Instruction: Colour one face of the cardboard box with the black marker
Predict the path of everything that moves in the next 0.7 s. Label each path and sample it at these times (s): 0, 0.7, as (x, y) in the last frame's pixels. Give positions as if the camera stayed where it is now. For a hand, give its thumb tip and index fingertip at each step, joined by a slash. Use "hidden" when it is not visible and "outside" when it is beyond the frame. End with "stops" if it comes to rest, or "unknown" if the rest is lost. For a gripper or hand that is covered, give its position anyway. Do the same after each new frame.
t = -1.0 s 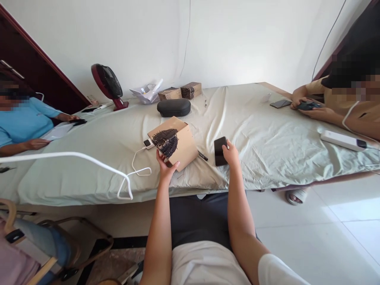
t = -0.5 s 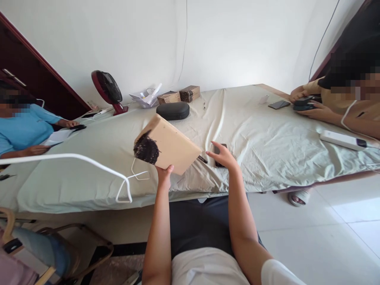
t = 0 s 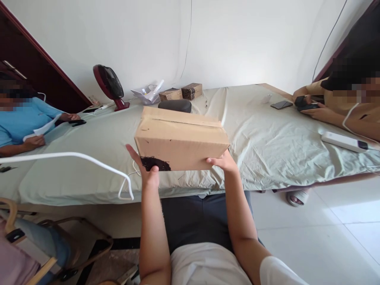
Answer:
cardboard box with black scribbled patch: (181, 141) (175, 146)
left hand: (157, 167)/(144, 144) (161, 174)/(145, 150)

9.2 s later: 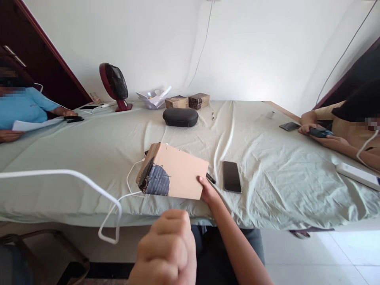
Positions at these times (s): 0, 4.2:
left hand: (167, 264)/(156, 262) (131, 261)/(131, 266)
right hand: (198, 178)/(191, 171) (280, 236)/(280, 242)

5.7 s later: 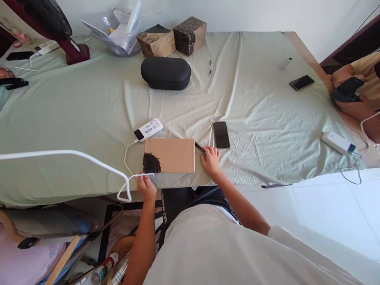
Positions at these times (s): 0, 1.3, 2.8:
cardboard box with black scribbled patch: (169, 156) (177, 155) (165, 152)
left hand: (145, 177)/(147, 177) (157, 167)/(154, 164) (147, 175)/(128, 162)

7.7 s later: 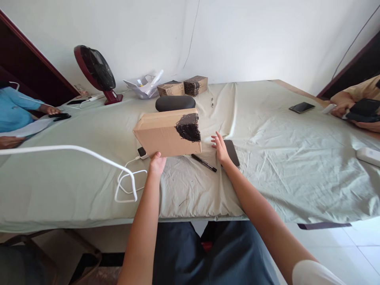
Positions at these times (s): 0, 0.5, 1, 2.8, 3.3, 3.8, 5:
cardboard box with black scribbled patch: (169, 133) (177, 134) (184, 133) (187, 148) (176, 142) (177, 142) (170, 147)
left hand: (160, 152)/(163, 142) (166, 153)/(166, 143) (171, 156)/(170, 145) unknown
right hand: (216, 137)/(215, 130) (212, 147)/(208, 135) (203, 154)/(206, 130) (208, 143)/(198, 142) (193, 158)/(199, 134) (192, 168)/(190, 141) (195, 161)/(192, 149)

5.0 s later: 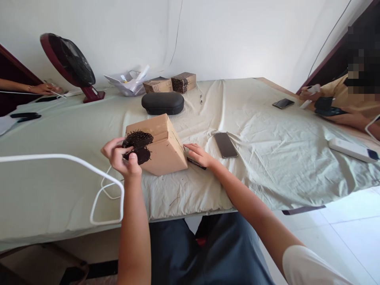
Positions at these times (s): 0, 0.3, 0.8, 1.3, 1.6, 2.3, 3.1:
black marker: (197, 163) (192, 148) (193, 143) (202, 123) (168, 109) (174, 116) (206, 143)
left hand: (134, 155)/(133, 152) (134, 155)/(134, 153) (146, 154)/(144, 151) (145, 152)/(146, 152) (146, 157)/(147, 155) (146, 160)/(147, 156) (145, 153)/(144, 151)
right hand: (185, 158)/(181, 147) (194, 151)/(192, 151) (191, 144)/(190, 145) (203, 123)/(199, 125) (150, 106)/(155, 113) (157, 112)/(160, 116) (209, 148)/(206, 144)

